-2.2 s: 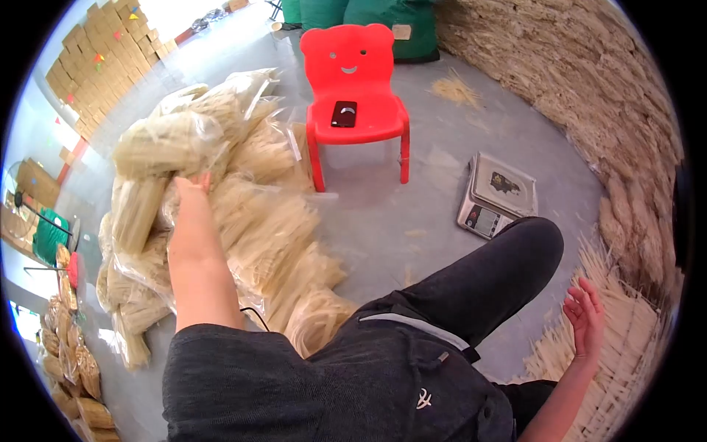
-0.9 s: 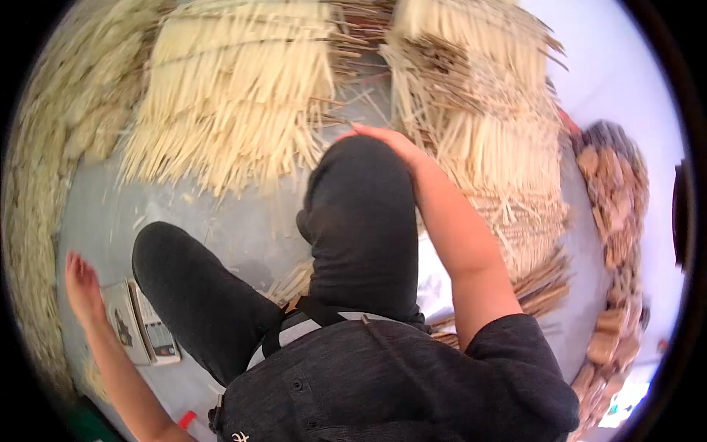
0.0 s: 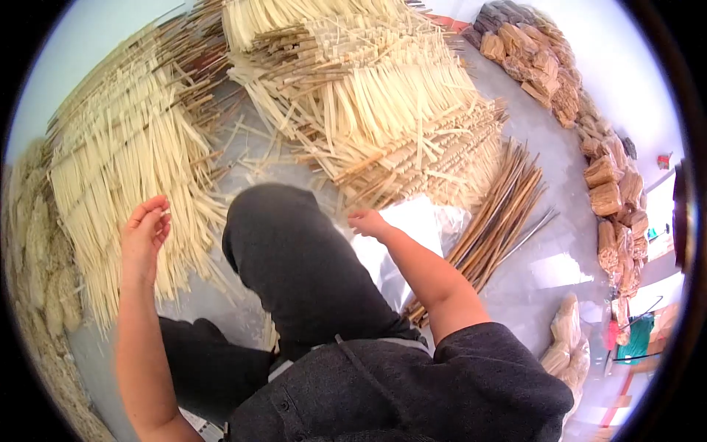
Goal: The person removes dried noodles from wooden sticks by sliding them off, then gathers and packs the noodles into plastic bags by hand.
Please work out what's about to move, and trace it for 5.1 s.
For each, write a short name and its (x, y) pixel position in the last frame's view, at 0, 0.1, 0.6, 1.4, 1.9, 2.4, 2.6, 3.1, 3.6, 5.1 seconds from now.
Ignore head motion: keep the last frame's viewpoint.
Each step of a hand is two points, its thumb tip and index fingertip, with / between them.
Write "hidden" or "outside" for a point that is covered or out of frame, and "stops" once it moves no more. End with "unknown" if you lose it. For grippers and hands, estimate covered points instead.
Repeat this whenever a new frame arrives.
wooden drying stick: (381, 73) (381, 73) (381, 73) (363, 88) (350, 95) (297, 94) (244, 129) (209, 226) (195, 243) (202, 233)
bunch of dried flat noodles: (392, 102) (392, 102) (392, 102) (388, 105) (372, 121) (311, 111) (248, 147) (213, 247) (203, 263) (210, 251)
left hand: (157, 211)/(161, 199) (177, 187)/(182, 176) (244, 123)/(249, 120) (280, 110)/(279, 103) (286, 159)/(280, 157) (185, 197)/(184, 192) (143, 231)/(141, 226) (140, 318)/(141, 310) (142, 312)/(129, 295) (153, 287)/(147, 287)
right hand: (349, 221)/(348, 220) (342, 204)/(340, 204) (312, 87)/(310, 87) (302, 103)/(306, 102) (283, 174)/(282, 175) (357, 50)/(357, 31) (305, 73)/(295, 61) (228, 190)/(223, 184) (212, 217)/(212, 210) (247, 140)/(245, 145)

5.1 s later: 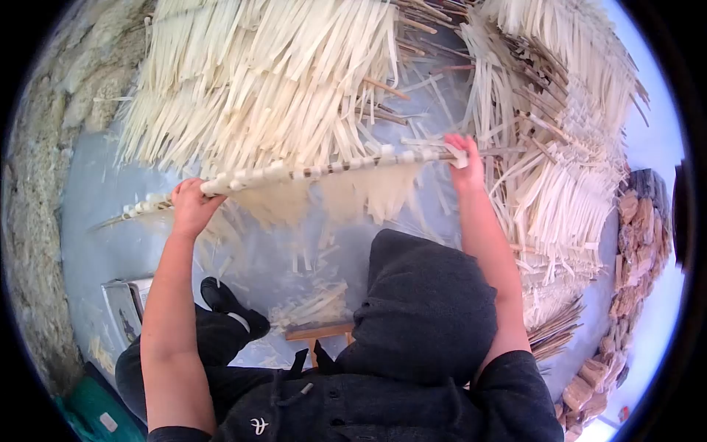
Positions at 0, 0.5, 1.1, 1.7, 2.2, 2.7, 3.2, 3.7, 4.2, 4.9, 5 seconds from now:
wooden drying stick: (326, 169) (315, 178) (289, 168) (296, 164) (237, 197) (258, 194) (267, 185) (284, 181) (285, 188) (315, 166) (319, 169)
bunch of dried flat noodles: (315, 188) (288, 187) (285, 184) (293, 182) (226, 213) (226, 218) (220, 204) (217, 201) (226, 204) (217, 185) (219, 188)
left hand: (222, 198)/(214, 191) (232, 198)/(228, 192) (239, 187)/(237, 176) (247, 185)/(247, 175) (168, 222)/(167, 204) (202, 186)/(194, 162) (329, 202)/(327, 182) (315, 189)/(313, 177) (326, 199)/(323, 185) (311, 172)/(311, 161) (310, 174)/(309, 164)
right hand: (467, 137)/(457, 136) (406, 148)/(393, 150) (416, 151)/(398, 146) (399, 156)/(393, 159) (395, 193)/(373, 166) (335, 203)/(330, 196) (341, 199)/(346, 197) (372, 188)/(382, 184) (365, 195)/(374, 196) (380, 178)/(391, 172) (394, 181)/(405, 176)

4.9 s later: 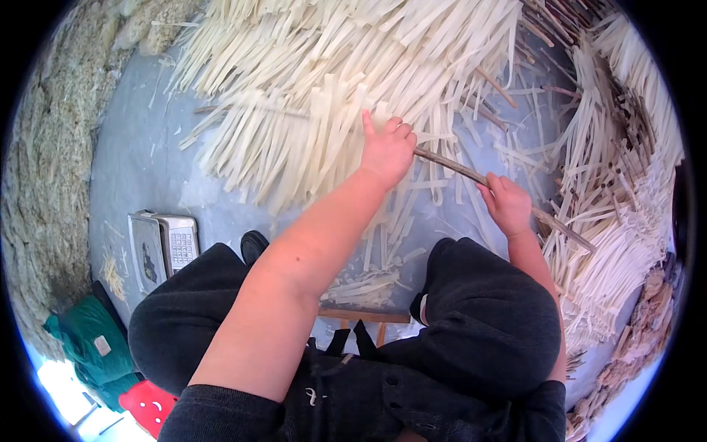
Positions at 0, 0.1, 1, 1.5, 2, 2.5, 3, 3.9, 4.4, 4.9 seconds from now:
wooden drying stick: (414, 150) (416, 155) (438, 186) (475, 185) (530, 102) (444, 104) (416, 99) (409, 92) (426, 84) (420, 95)
bunch of dried flat noodles: (293, 141) (295, 145) (280, 169) (268, 165) (278, 161) (304, 173) stops
left hand: (408, 155)/(410, 143) (404, 157)/(406, 145) (362, 171)/(360, 160) (342, 159)/(341, 150) (362, 143)/(367, 131) (343, 139)/(348, 119) (313, 208)/(310, 196) (334, 87)/(338, 81) (228, 74)/(225, 52) (292, 146)/(276, 129)
right hand: (480, 188)/(493, 186) (491, 196)/(504, 194) (486, 212)/(490, 205) (594, 261)/(599, 255) (563, 247)/(566, 247) (507, 205)/(512, 207) (496, 210)/(505, 214) (492, 203)/(497, 205) (496, 204)/(503, 206) (496, 214)/(503, 214)

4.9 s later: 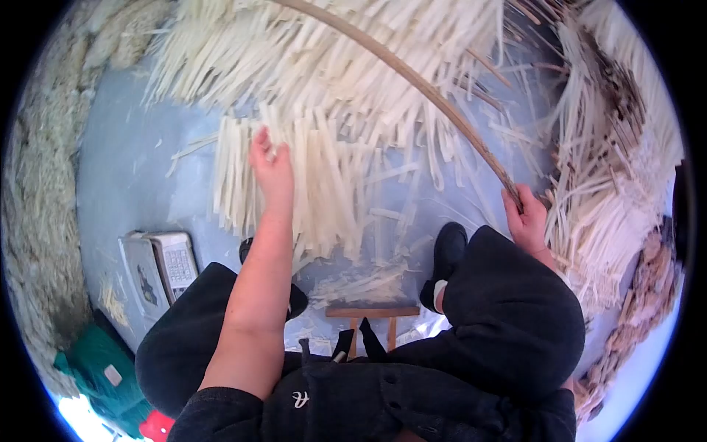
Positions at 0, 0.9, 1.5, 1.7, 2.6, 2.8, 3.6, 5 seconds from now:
wooden drying stick: (418, 80) (574, 327) (571, 441) (564, 399) hidden hidden hidden hidden
left hand: (285, 144)/(265, 128) (417, 273)/(392, 257) outside/(561, 435) (557, 424)/(571, 413) (603, 373)/(609, 359) (602, 370)/(608, 356) (601, 379)/(606, 367) (582, 366)/(593, 351)
right hand: (506, 196)/(512, 195) (605, 340)/(615, 338) (543, 439)/(556, 423) (526, 394)/(527, 389) (543, 325)/(545, 318) (563, 280)/(559, 272) (580, 278)/(574, 281) (517, 303)/(522, 291)

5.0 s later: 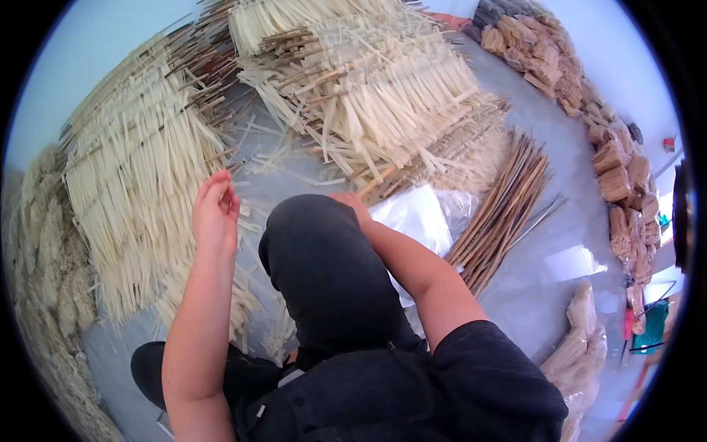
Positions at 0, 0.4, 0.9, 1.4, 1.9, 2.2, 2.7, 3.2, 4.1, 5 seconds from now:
wooden drying stick: (373, 88) (373, 88) (373, 88) (372, 87) (349, 116) (350, 114) (325, 107) (210, 96) (157, 251) (180, 272)
bunch of dried flat noodles: (400, 110) (400, 110) (400, 110) (397, 101) (384, 115) (383, 119) (359, 117) (220, 121) (161, 259) (188, 267)
left hand: (225, 181)/(224, 171) (263, 166)/(263, 162) (287, 153)/(287, 149) (283, 151)/(284, 148) (322, 161)/(318, 159) (323, 176)/(319, 176) (271, 211)/(268, 205) (134, 295)/(131, 291) (103, 348)/(97, 337) (123, 352)/(123, 359)
right hand: (332, 213)/(331, 205) (342, 211)/(346, 212) (324, 94)/(324, 98) (335, 96)/(339, 96) (302, 171)/(303, 165) (303, 196)/(298, 194) (347, 180)/(341, 177) (351, 52)/(354, 49) (252, 122)/(245, 134) (257, 161)/(256, 167)

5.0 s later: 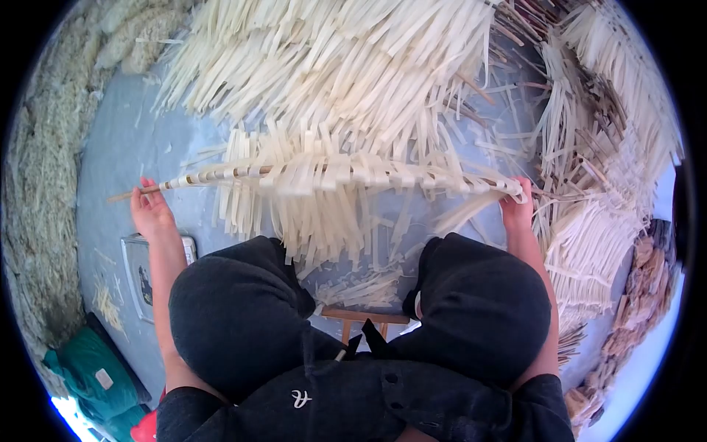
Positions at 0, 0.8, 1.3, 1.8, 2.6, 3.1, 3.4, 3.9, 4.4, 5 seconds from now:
wooden drying stick: (326, 171) (369, 149) (388, 138) (404, 122) (384, 162) (383, 147) (335, 94) (317, 157) (343, 157) (357, 160)
bunch of dried flat noodles: (342, 177) (369, 158) (374, 162) (393, 150) (389, 163) (383, 155) (330, 121) (291, 193) (292, 189) (288, 175)
left hand: (141, 186)/(135, 188) (221, 140)/(240, 133) (209, 131)/(230, 124) (234, 113)/(255, 106) (290, 132)/(296, 129) (285, 136)/(290, 122) (172, 108)/(195, 81) (209, 148)/(231, 154) (212, 187)/(222, 180) (377, 186)/(384, 163)
right hand: (521, 178)/(513, 178) (514, 165)/(500, 158) (528, 169)/(513, 159) (536, 162)/(521, 150) (503, 170)/(491, 159) (485, 157)/(472, 142) (540, 116)/(498, 78) (368, 155)/(356, 178) (386, 169)/(391, 166) (418, 174)/(418, 156)

